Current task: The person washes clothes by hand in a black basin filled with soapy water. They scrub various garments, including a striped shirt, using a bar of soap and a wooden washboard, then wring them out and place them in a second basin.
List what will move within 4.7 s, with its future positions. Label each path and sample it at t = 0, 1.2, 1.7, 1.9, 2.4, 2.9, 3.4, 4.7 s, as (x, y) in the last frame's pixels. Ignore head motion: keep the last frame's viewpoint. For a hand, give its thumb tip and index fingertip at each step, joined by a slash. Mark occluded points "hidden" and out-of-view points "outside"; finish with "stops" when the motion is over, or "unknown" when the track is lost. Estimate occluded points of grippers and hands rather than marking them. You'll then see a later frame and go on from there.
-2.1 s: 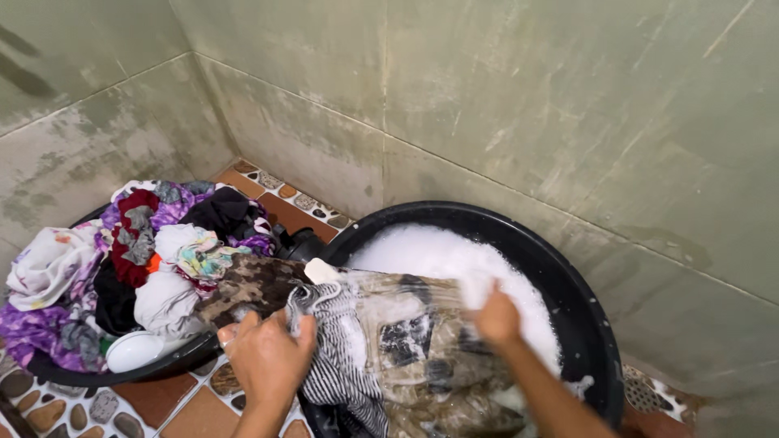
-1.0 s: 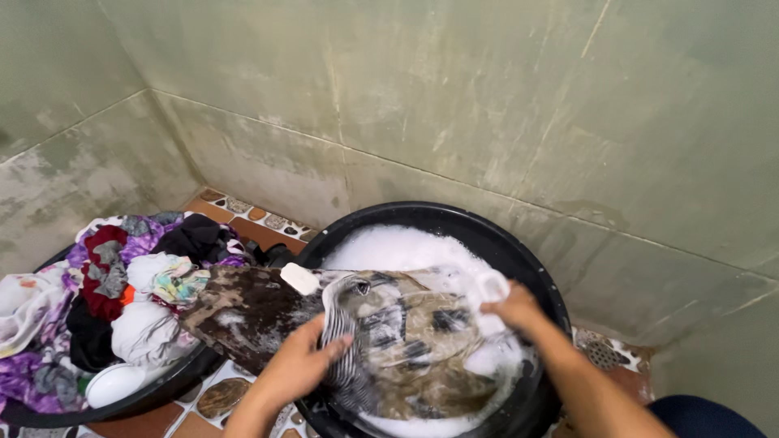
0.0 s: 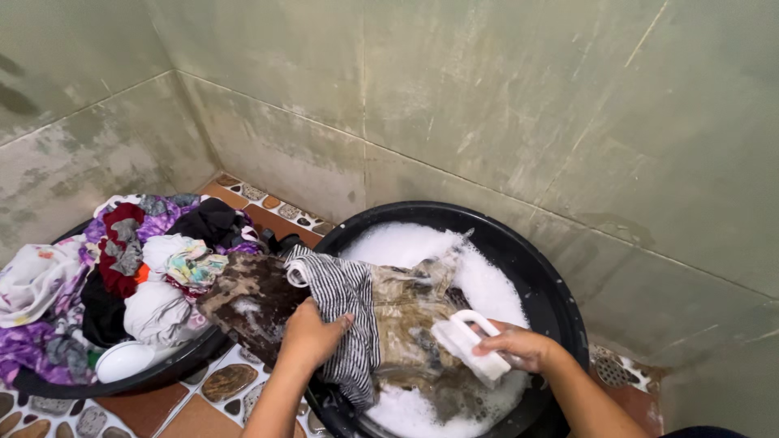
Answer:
striped and tan shirt: (383, 328) (364, 317) (379, 316) (376, 317) (380, 315) (384, 317) (396, 321) (368, 292)
white scrub brush: (470, 346) (437, 285) (383, 306) (487, 314) (439, 300) (490, 322) (499, 331) (470, 299)
left hand: (350, 317)/(320, 309) (299, 293)/(286, 298) (303, 297)/(287, 299) (304, 300)/(286, 301) (306, 297)/(287, 296) (337, 335)/(291, 339) (376, 326)/(378, 311) (299, 287)/(285, 281)
right hand: (477, 351)/(464, 333) (428, 305)/(463, 263) (383, 340)/(409, 295) (473, 321)/(510, 288) (428, 322)/(468, 280) (485, 319)/(498, 308) (496, 338)/(506, 323) (460, 320)/(498, 286)

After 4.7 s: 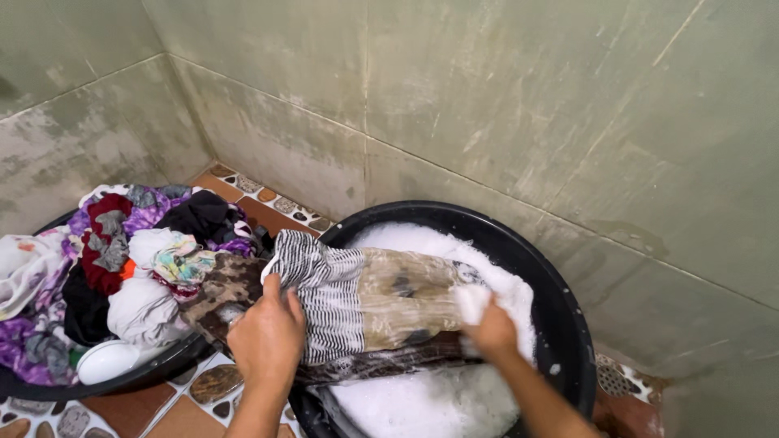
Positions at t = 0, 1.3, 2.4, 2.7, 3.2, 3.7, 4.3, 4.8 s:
striped and tan shirt: (365, 298) (365, 301) (396, 291) (416, 276) (481, 226) (476, 257) (483, 251) (463, 262)
white scrub brush: (471, 304) (443, 286) hidden hidden hidden hidden hidden hidden
left hand: (292, 292)/(278, 284) (299, 297)/(282, 281) (418, 354)/(439, 341) (451, 300)/(442, 262) (460, 273)/(443, 239) (517, 232)/(518, 211) (490, 218)/(532, 220) (439, 255)/(479, 245)
right hand: (460, 325)/(500, 291) (432, 315)/(476, 281) (445, 369)/(428, 284) (434, 297)/(424, 286) (571, 217)/(535, 210) (537, 247)/(483, 281) (580, 225)/(541, 218) (528, 225)/(525, 225)

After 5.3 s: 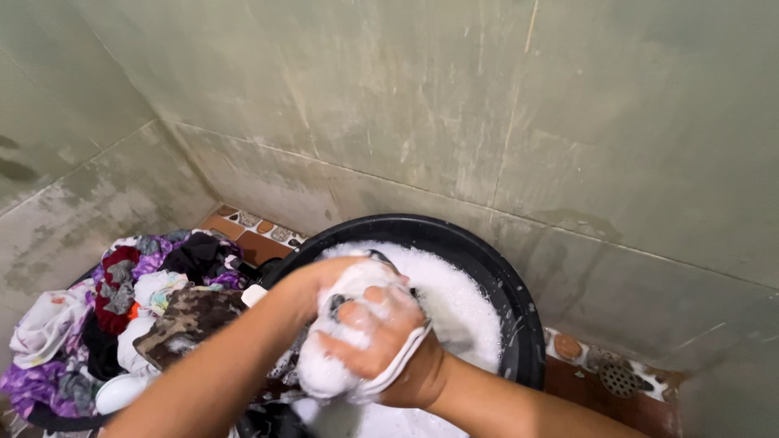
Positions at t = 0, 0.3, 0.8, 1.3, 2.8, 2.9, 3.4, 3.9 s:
striped and tan shirt: (359, 316) (363, 325) (418, 336) (353, 326) (78, 332) stops
white bar of soap: (253, 294) (253, 294) (253, 294) (253, 294) (253, 294) (253, 294) (282, 293) (273, 288)
left hand: (383, 305)/(396, 308) (401, 297)/(394, 291) (405, 318)/(406, 313) (316, 254)/(339, 274) (197, 295)/(171, 280) (225, 301)/(198, 279) (287, 313)/(277, 279) (275, 292)/(268, 280)
right hand: (335, 375)/(320, 338) (330, 373)/(316, 362) (341, 382)/(338, 374) (338, 365)/(312, 368) (318, 268)/(336, 242) (347, 287)/(366, 257) (404, 317)/(420, 292) (439, 335)/(464, 314)

